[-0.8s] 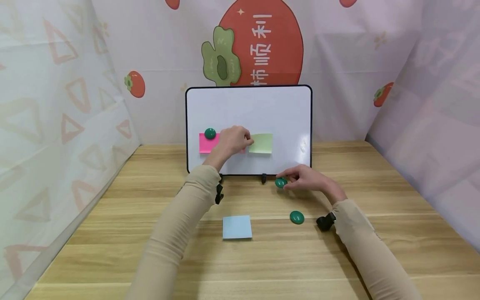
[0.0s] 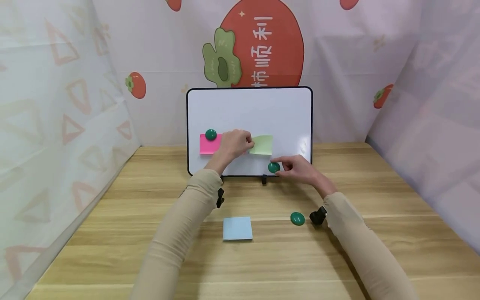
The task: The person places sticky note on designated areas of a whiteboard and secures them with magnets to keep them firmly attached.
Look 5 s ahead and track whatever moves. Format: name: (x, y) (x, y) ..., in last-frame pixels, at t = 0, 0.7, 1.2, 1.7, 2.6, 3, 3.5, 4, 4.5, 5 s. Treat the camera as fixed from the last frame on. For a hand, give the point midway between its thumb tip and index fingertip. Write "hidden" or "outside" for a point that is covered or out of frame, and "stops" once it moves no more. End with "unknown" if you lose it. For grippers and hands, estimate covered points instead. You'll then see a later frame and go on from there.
round green magnet: (274, 167) (263, 139) (261, 138) (261, 137) (258, 144) stops
left hand: (251, 143) (251, 144) (252, 144) (251, 143) (244, 146) (243, 163) (235, 184) (232, 203) (228, 214) (223, 230)
right hand: (274, 168) (263, 139) (261, 137) (261, 137) (264, 155) (264, 167) (264, 182) (264, 194) (267, 201) (274, 214)

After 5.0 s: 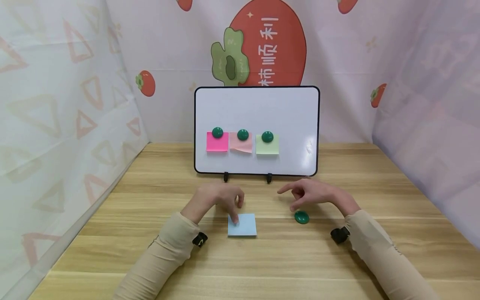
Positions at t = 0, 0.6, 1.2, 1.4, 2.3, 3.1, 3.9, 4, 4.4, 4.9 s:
light blue sticky note: (241, 225) (243, 219) (243, 217) (242, 216) (243, 211) (247, 206) (255, 200) (257, 198) (261, 186) (271, 171)
round green magnet: (301, 217) (301, 217) (301, 217) (301, 217) (301, 216) (302, 216) (298, 212) (298, 210) (294, 201) (293, 190)
left hand: (237, 217) (233, 217) (233, 216) (231, 216) (228, 213) (233, 210) (241, 202) (242, 200) (248, 189) (260, 168)
right hand: (285, 202) (294, 213) (298, 216) (299, 218) (302, 221) (302, 221) (299, 215) (298, 212) (296, 205) (294, 194)

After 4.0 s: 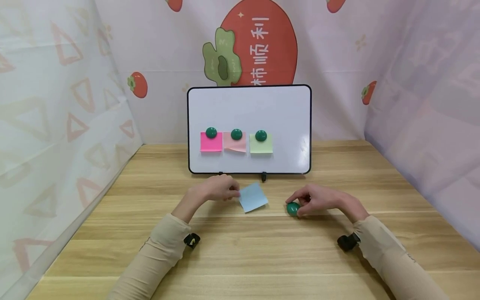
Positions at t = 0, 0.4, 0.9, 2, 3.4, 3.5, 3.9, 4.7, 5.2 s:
light blue sticky note: (253, 197) (256, 185) (267, 170) (285, 146) (286, 140) (285, 140) (284, 140) stops
round green magnet: (293, 208) (290, 200) (289, 189) (290, 175) (290, 141) (289, 140) (287, 134) (285, 130) (285, 128)
left hand: (237, 199) (243, 188) (253, 167) (273, 142) (276, 133) (276, 133) (276, 132) (276, 130) (277, 127)
right hand: (293, 210) (290, 202) (288, 192) (290, 180) (290, 145) (289, 142) (287, 136) (285, 130) (285, 128)

